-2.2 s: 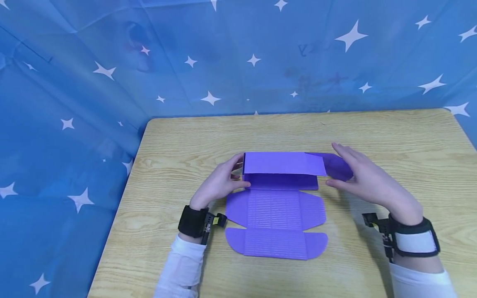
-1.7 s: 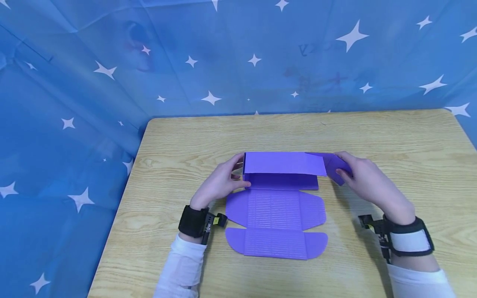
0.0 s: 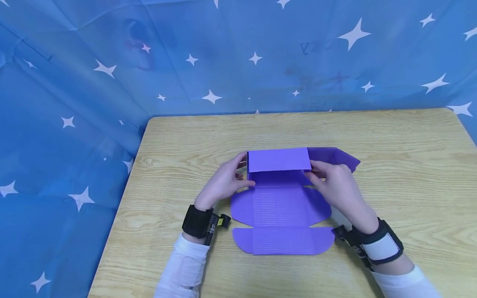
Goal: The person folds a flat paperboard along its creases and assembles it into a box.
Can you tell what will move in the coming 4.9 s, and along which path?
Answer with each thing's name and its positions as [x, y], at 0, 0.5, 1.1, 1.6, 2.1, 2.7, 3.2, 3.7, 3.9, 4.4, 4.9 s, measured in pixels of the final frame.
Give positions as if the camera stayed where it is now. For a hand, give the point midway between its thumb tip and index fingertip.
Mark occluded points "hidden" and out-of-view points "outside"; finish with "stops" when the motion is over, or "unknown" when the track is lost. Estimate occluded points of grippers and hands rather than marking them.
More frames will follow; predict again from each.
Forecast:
right hand: [304, 168] [303, 169] [309, 168] [312, 179] [313, 170] [305, 174] [303, 179] [303, 178] [305, 175] [313, 166] [323, 162]

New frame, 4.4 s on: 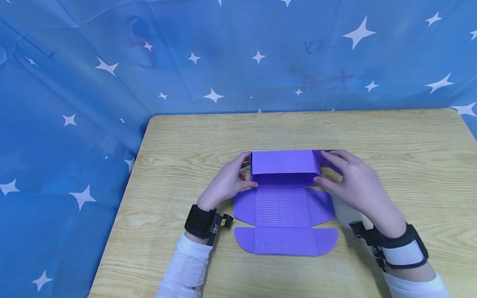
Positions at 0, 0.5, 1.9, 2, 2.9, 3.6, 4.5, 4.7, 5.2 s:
right hand: [316, 166] [326, 163] [323, 184] [324, 185] [322, 184] [305, 174] [308, 164] stops

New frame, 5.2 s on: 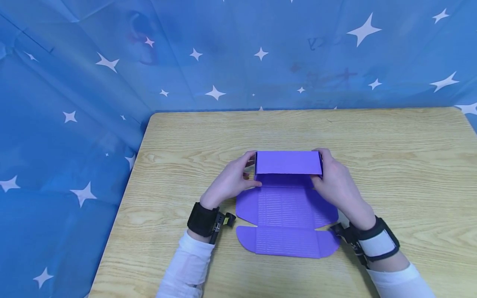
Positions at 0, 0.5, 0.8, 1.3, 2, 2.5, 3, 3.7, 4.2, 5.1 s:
purple paperboard box: [287, 187] [287, 188] [287, 188] [287, 188] [287, 190] [287, 190] [287, 188] [284, 180] [286, 178] [280, 176]
left hand: [261, 168] [261, 169] [261, 169] [261, 169] [262, 170] [262, 170] [260, 168] [259, 156] [258, 162] [256, 138]
right hand: [313, 162] [312, 162] [312, 162] [314, 163] [308, 175] [309, 175] [311, 168] [322, 182] [317, 168] [337, 164]

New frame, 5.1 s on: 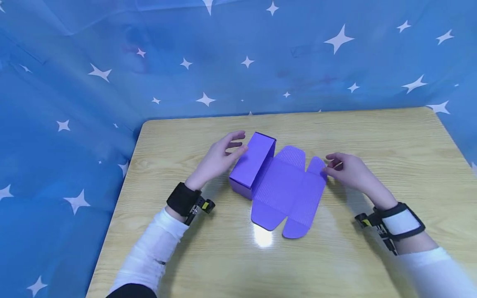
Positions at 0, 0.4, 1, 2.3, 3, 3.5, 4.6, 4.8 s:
purple paperboard box: [270, 175] [270, 176] [273, 181] [275, 182] [276, 181] [276, 180] [274, 167] [273, 163]
left hand: [245, 140] [256, 139] [242, 159] [247, 152] [230, 169] [232, 166] [227, 146] [226, 146]
right hand: [322, 162] [319, 167] [295, 143] [326, 173] [299, 140] [310, 162] [316, 144] [315, 144]

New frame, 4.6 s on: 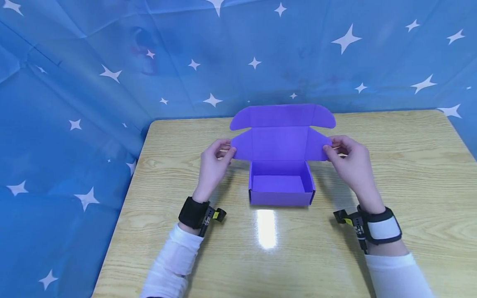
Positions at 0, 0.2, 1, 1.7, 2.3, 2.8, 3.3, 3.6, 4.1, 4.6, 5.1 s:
purple paperboard box: [280, 167] [280, 163] [278, 160] stops
left hand: [234, 146] [233, 146] [232, 146] [232, 147] [242, 148] [244, 150] [246, 151] [247, 152] [247, 153] [247, 154] [241, 149]
right hand: [324, 144] [322, 144] [321, 147] [318, 149] [310, 149] [307, 151] stops

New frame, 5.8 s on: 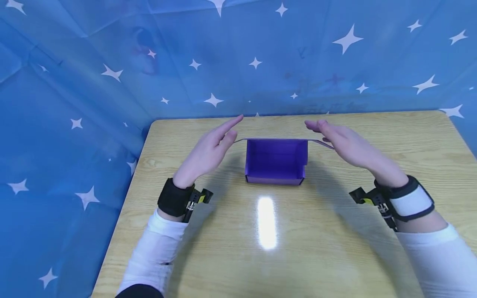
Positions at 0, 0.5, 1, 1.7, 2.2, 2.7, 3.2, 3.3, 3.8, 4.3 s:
left hand: [239, 122] [252, 131] [256, 136] [258, 142] [260, 150] [261, 158] [261, 166] [261, 168] [262, 175] [261, 176]
right hand: [309, 123] [294, 128] [292, 136] [291, 144] [290, 150] [289, 157] [288, 166] [288, 169] [287, 175] [287, 176]

